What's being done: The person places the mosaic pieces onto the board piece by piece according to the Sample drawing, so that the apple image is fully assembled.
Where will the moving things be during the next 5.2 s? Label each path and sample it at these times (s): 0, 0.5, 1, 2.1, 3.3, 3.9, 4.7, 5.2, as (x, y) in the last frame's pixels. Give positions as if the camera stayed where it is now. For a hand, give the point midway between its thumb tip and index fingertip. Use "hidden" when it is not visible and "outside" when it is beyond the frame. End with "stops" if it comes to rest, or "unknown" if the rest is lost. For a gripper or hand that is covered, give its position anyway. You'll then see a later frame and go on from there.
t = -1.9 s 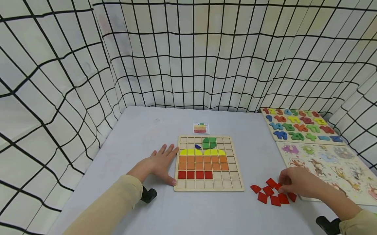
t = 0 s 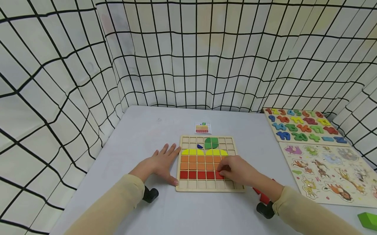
red square tile: (273, 184) (273, 184) (273, 184) (237, 171) (228, 175) stops
red quarter-circle tile: (256, 191) (256, 191) (256, 191) (256, 191) (256, 191) (257, 189) (241, 173) (205, 172)
right hand: (211, 173) (219, 169) (261, 179) (230, 169) (226, 172) (247, 190) (230, 170) (196, 171)

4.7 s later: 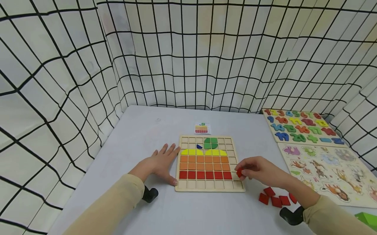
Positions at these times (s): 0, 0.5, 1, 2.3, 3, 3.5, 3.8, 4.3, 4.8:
red quarter-circle tile: (240, 173) (205, 172) (185, 181) stops
red square tile: (269, 192) (269, 192) (269, 192) hidden (268, 191) (266, 185) (264, 181) (229, 172) (197, 180)
right hand: (229, 170) (196, 170) (176, 179) (209, 170) (258, 187) (255, 184) (254, 181) (221, 171) (190, 177)

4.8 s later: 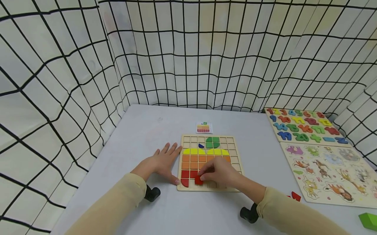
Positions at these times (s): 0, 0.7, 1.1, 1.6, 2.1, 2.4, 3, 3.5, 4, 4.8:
red square tile: (266, 198) (266, 198) (266, 198) (266, 198) (265, 196) (263, 190) (217, 181) (203, 183) stops
right hand: (192, 176) (186, 181) (203, 176) (248, 189) (254, 196) (252, 192) (209, 180) (197, 180) (196, 181) (251, 182)

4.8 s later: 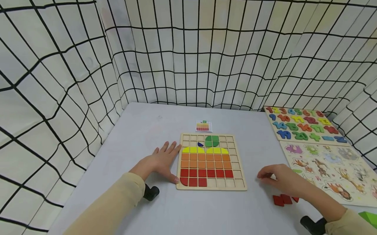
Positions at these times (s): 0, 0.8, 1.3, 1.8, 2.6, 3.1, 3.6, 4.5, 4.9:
red square tile: (278, 200) (271, 189) (236, 176) (212, 182) stops
red square tile: (286, 199) (286, 199) (286, 199) (286, 199) (286, 199) (286, 199) (285, 198) (224, 181) (221, 183)
right hand: (250, 181) (259, 189) (228, 174) (204, 178) (207, 179) (253, 181) (273, 197) (217, 178) (213, 180)

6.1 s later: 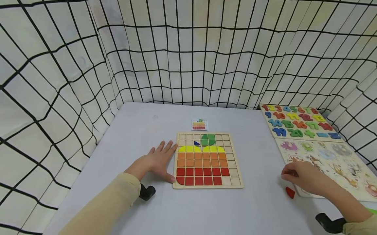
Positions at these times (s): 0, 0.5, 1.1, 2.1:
red quarter-circle tile: (290, 193) (288, 191) (242, 179) (226, 181)
right hand: (271, 177) (276, 191) (233, 176) (218, 178)

